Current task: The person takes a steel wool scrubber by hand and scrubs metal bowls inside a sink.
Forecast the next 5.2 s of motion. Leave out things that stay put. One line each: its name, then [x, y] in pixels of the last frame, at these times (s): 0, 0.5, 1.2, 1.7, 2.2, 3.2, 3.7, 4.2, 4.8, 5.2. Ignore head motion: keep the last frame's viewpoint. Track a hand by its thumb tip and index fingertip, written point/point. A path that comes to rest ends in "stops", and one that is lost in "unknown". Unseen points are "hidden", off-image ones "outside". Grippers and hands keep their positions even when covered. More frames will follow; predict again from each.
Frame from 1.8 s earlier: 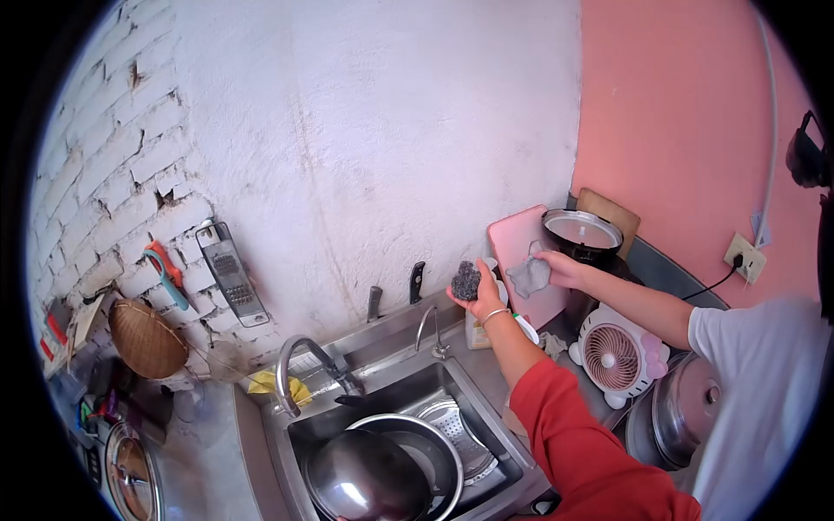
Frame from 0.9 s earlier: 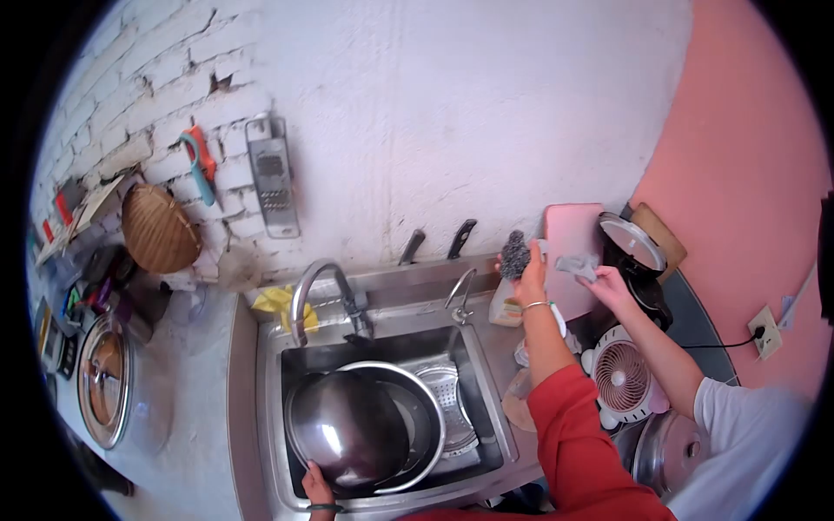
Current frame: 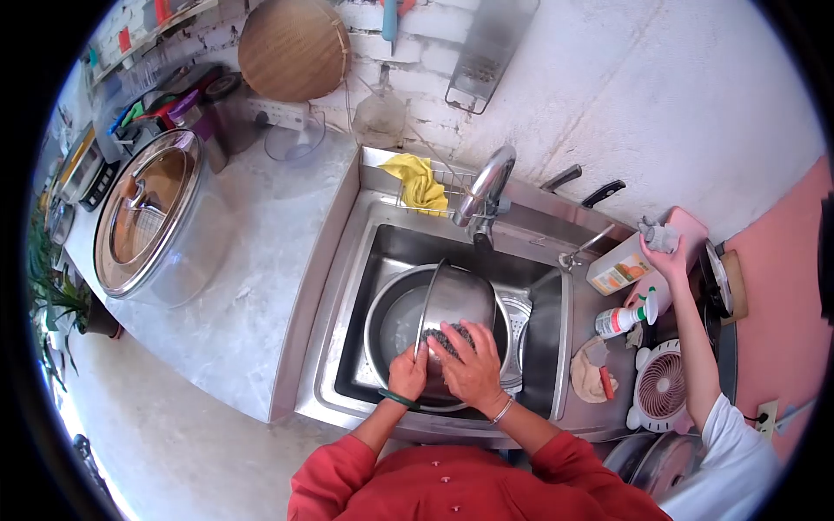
steel wool scrubber: [443, 340] [473, 294] [445, 324] hidden hidden [420, 353] [447, 311] [494, 306] [496, 294] [472, 307]
stainless steel bowl: [456, 326] [456, 332] [424, 324] [459, 323] [458, 338] [439, 321] [436, 328] [459, 348] [454, 352] [484, 359]
left hand: [423, 343]/[425, 355] [432, 342]/[432, 357] [392, 335]/[402, 351] [420, 316]/[427, 335] [417, 331]/[420, 351] [387, 328]/[398, 352] [392, 328]/[398, 347] [412, 349]/[407, 364] [406, 353]/[401, 365] [441, 375]/[434, 387]
right hand: [451, 349]/[439, 330] [467, 322]/[462, 302] [439, 348]/[437, 320] [439, 318]/[444, 293] [456, 296]/[461, 277] [429, 362]/[422, 338] [445, 332]/[435, 313] [489, 332]/[488, 310] [482, 321]/[489, 298] [496, 301]/[507, 286]

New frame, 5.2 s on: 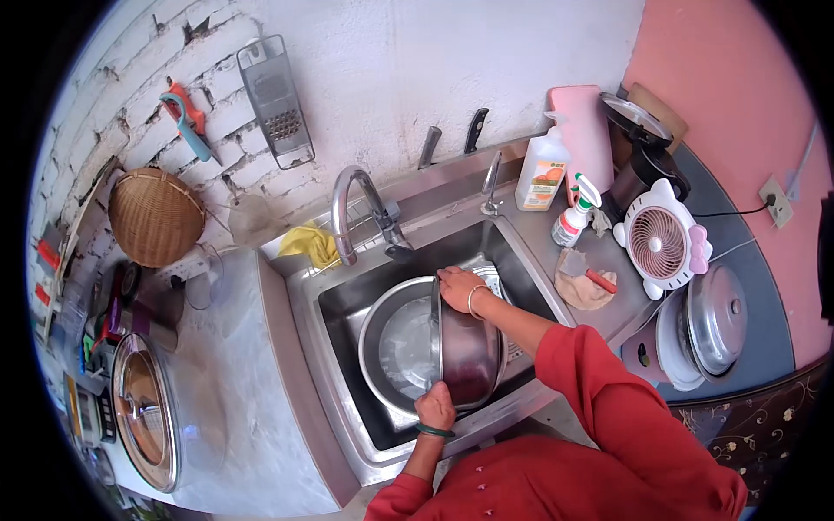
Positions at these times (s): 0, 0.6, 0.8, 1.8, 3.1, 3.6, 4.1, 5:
steel wool scrubber: [417, 315] [397, 356] [390, 371] [431, 306] hidden [462, 338] [465, 297] [447, 321]
stainless steel bowl: [467, 345] [440, 345] [407, 337] [444, 353] [454, 349] [465, 325] [476, 339] [455, 339]
left hand: [439, 384]/[443, 396] [409, 388]/[417, 405] [386, 392]/[399, 397] [403, 395]/[410, 406] [429, 371]/[433, 385] [449, 363]/[451, 368] [452, 368]/[453, 376] [439, 371]/[442, 380]
right hand: [441, 293]/[442, 272] [418, 292]/[414, 277] [388, 399]/[374, 372] [414, 292]/[415, 298] [428, 300]/[425, 282] [458, 365]/[451, 334] [461, 307]/[470, 275] [442, 349]/[437, 325]

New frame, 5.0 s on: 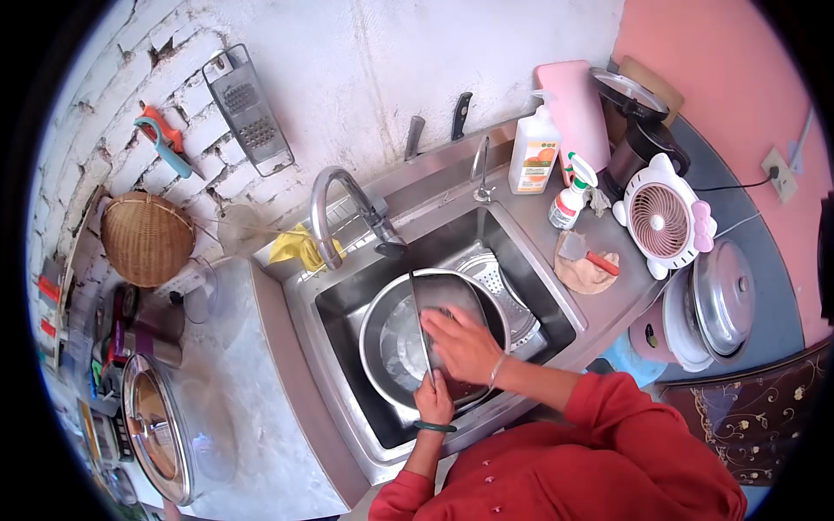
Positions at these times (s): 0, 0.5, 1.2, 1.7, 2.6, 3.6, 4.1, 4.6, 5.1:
steel wool scrubber: [440, 319] [425, 305] [429, 297] [412, 306] [403, 308] [395, 301] [394, 306] [393, 311] [398, 298]
stainless steel bowl: [452, 335] [454, 343] [446, 342] [424, 346] [401, 352] [421, 347] [421, 324] [421, 346] [438, 347]
left hand: [437, 369]/[442, 377] [437, 372]/[441, 381] [431, 376]/[435, 384] [410, 383]/[422, 391] [381, 393]/[398, 393] [400, 378]/[413, 379] [395, 354]/[406, 355] [395, 373]/[410, 383] [413, 373]/[421, 387]
right hand: [436, 348]/[430, 324] [432, 328]/[423, 308] [430, 323]/[425, 299] [415, 333]/[410, 310] [411, 329]/[401, 308] [400, 321]/[395, 307] [446, 371]/[437, 358] [399, 332]/[392, 315] [405, 303]/[400, 294]

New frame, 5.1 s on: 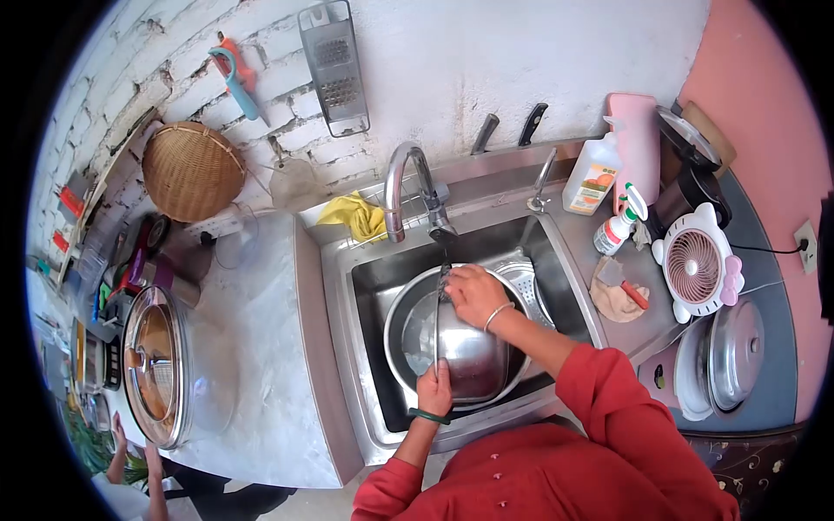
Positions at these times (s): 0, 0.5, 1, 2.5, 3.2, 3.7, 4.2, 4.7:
steel wool scrubber: [446, 285] [430, 309] [441, 338] [466, 333] [439, 312] [428, 334] [430, 346] [453, 281]
left hand: [443, 361]/[446, 377] [436, 365]/[441, 380] [443, 369]/[448, 375] [444, 369]/[451, 376] [447, 375]/[450, 373] [474, 393]/[457, 376] [471, 391]/[455, 373] [469, 401]/[465, 383]
right hand: [451, 292]/[448, 281] [433, 319]/[429, 311] [454, 347]/[444, 338] [470, 336]/[472, 331] [437, 308]/[440, 304] [436, 345]/[438, 341] [441, 350]/[439, 344] [450, 319]/[438, 312]

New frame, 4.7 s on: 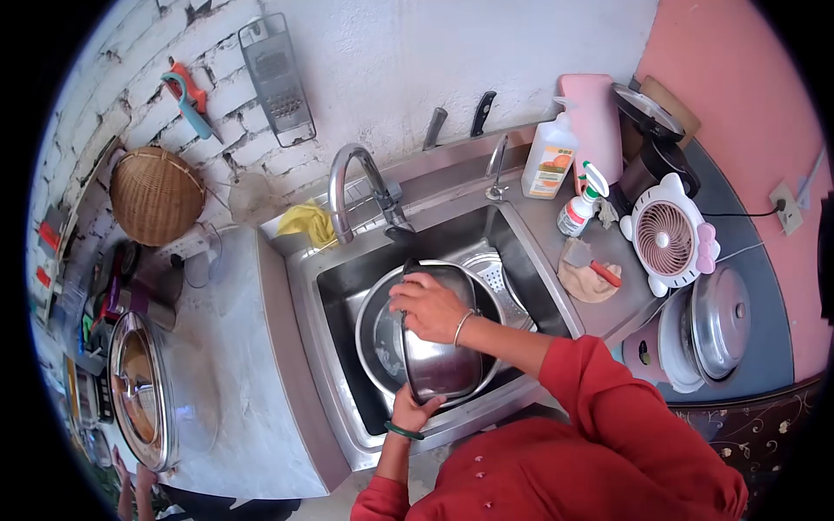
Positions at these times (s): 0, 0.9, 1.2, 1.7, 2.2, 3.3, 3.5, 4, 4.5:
steel wool scrubber: [409, 277] [421, 277] [421, 326] [420, 266] [406, 269] [417, 371] [385, 300] [388, 322] [386, 342]
stainless steel bowl: [440, 333] [450, 333] [448, 319] [445, 330] [422, 331] [389, 339] [393, 345] [390, 343] [389, 350]
left hand: [443, 396]/[436, 380] [458, 383]/[452, 377] [457, 382]/[450, 377] [459, 382]/[453, 377] [450, 382]/[439, 375] [423, 388]/[414, 377] [431, 390]/[423, 382] stops
right hand: [409, 316]/[397, 310] [422, 265]/[420, 255] [413, 348]/[413, 303] [413, 298]/[413, 270] [406, 278]/[404, 270] [421, 381]/[406, 364] [379, 310]/[373, 294] [389, 334]/[378, 312] [393, 350]/[376, 329]

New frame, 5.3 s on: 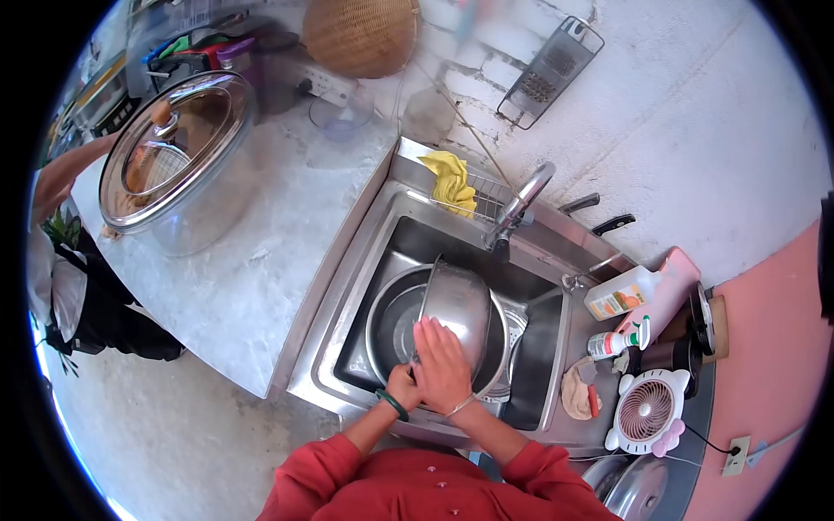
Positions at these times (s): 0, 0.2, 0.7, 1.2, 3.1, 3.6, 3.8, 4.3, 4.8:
steel wool scrubber: [442, 337] [439, 342] [433, 353] [468, 292] [445, 353] [505, 302] [508, 305] [516, 314] hidden
stainless steel bowl: [453, 319] [461, 320] [470, 324] [461, 352] [468, 339] [473, 358] [477, 347] [473, 358] [483, 340]
left hand: [434, 383]/[433, 375] [432, 382]/[432, 372] [437, 380]/[438, 370] [429, 400]/[434, 378] [418, 388]/[427, 374] [439, 406]/[434, 394] [440, 391]/[440, 375] [433, 378]/[429, 372] [434, 371]/[428, 364]
right hand: [417, 364]/[420, 327] [425, 353]/[422, 317] [426, 376]/[418, 349] [465, 296]/[465, 288] [419, 380]/[423, 378] [504, 280]/[499, 292] [467, 305]/[470, 309] [515, 296]/[509, 306] [444, 362]/[443, 353]

